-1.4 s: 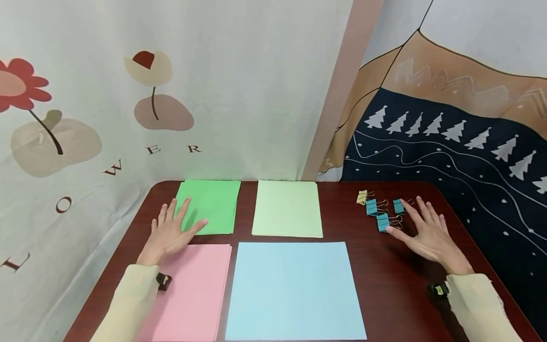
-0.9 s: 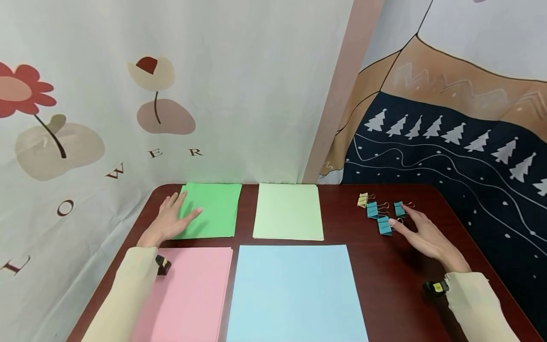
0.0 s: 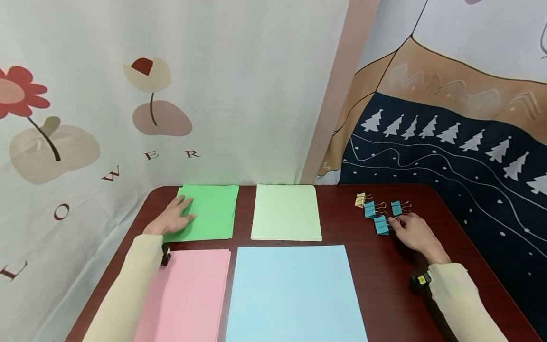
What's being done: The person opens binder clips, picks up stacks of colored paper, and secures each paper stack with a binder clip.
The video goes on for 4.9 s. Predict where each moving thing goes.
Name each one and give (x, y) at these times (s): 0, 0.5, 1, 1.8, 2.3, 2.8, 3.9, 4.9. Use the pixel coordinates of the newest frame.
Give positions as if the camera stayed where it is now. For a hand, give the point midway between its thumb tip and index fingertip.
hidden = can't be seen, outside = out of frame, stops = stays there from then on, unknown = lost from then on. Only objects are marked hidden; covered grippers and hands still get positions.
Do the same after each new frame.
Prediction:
blue binder clip: (382, 225) (382, 225) (383, 226) (381, 226) (375, 226) (371, 220) (360, 214) (356, 213)
left hand: (185, 206) (185, 207) (185, 208) (185, 209) (182, 208) (175, 216) (172, 215) (176, 204)
right hand: (386, 225) (384, 222) (388, 225) (384, 227) (381, 231) (378, 228) (365, 221) (361, 219)

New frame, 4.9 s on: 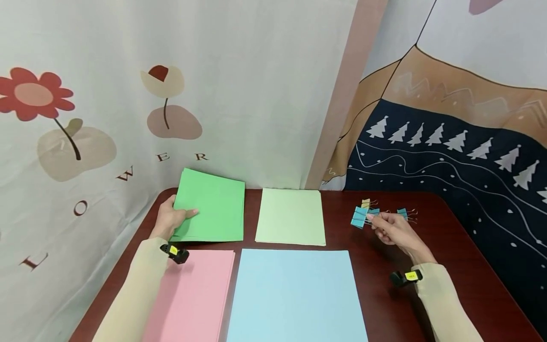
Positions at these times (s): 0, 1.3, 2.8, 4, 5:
bright green paper stack: (210, 208) (246, 205) (277, 221) (280, 223) (244, 212)
blue binder clip: (360, 218) (343, 216) (323, 225) (319, 225) (283, 211)
left hand: (184, 204) (219, 202) (248, 214) (252, 216) (211, 206)
right hand: (365, 224) (350, 222) (328, 230) (325, 231) (287, 213)

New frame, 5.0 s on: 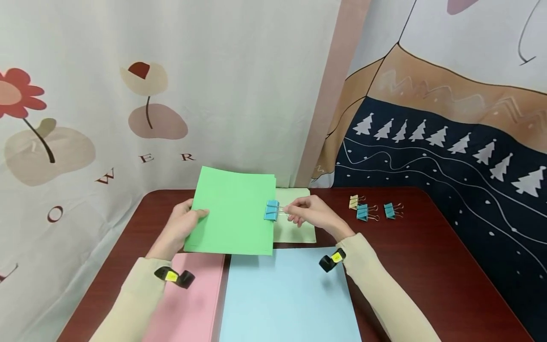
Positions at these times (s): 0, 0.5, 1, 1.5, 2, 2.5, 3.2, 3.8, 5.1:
bright green paper stack: (233, 212) (214, 209) (200, 207) (192, 213) stops
blue binder clip: (273, 210) (251, 205) (234, 203) (226, 210) stops
left hand: (199, 207) (180, 203) (166, 204) (157, 210) (157, 217) (160, 220) (161, 201) (162, 212) (159, 273)
right hand: (277, 212) (254, 205) (237, 203) (227, 210) (229, 209) (230, 210) (243, 200) (281, 195) (377, 200)

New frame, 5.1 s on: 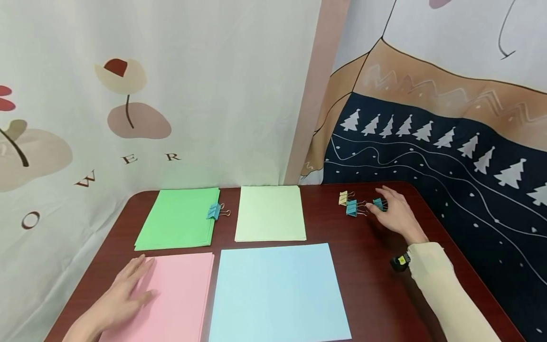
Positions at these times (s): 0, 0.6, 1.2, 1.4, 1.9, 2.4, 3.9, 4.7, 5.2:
pink paper stack: (162, 304) (162, 304) (162, 304) (162, 304) (163, 305) (162, 304) (154, 288) (174, 255) (198, 239)
blue binder clip: (379, 203) (379, 203) (379, 206) (380, 207) (384, 212) (385, 211) (386, 205) (376, 202) (365, 204)
left hand: (145, 277) (144, 282) (145, 280) (143, 280) (129, 297) (129, 297) (131, 268) (146, 239) (167, 224)
right hand: (365, 196) (379, 204) (378, 206) (378, 205) (379, 212) (378, 210) (388, 205) (382, 205) (373, 208)

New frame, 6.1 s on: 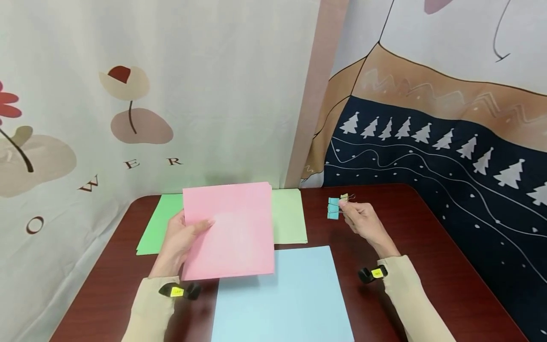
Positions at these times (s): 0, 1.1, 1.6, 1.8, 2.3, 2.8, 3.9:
pink paper stack: (229, 230) (253, 232) (256, 232) (256, 233) (259, 234) (255, 235) (198, 252)
blue binder clip: (333, 208) (312, 220) (306, 224) (304, 226) (301, 229) (295, 232) (240, 245)
left hand: (200, 216) (226, 218) (229, 219) (229, 219) (230, 220) (224, 219) (164, 231)
right hand: (341, 214) (319, 226) (311, 230) (304, 230) (297, 229) (293, 232) (244, 249)

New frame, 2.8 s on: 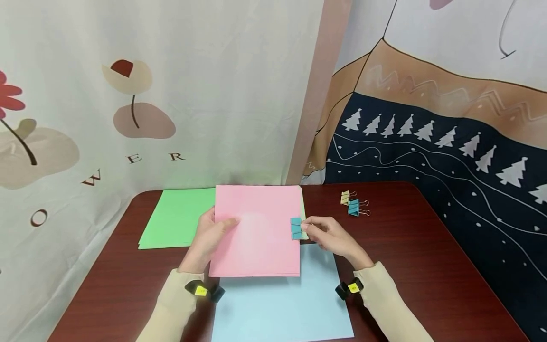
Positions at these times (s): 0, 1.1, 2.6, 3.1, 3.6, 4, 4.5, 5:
pink paper stack: (256, 230) (200, 245) (161, 287) (158, 294) (163, 301) stops
blue binder clip: (297, 228) (242, 241) (196, 283) (196, 286) stops
left hand: (226, 214) (166, 226) (120, 274) (116, 286) (117, 272) (131, 240) (172, 216) (205, 204)
right hand: (294, 228) (245, 244) (194, 284) (193, 287) (193, 283) (205, 260) (237, 245) (276, 230)

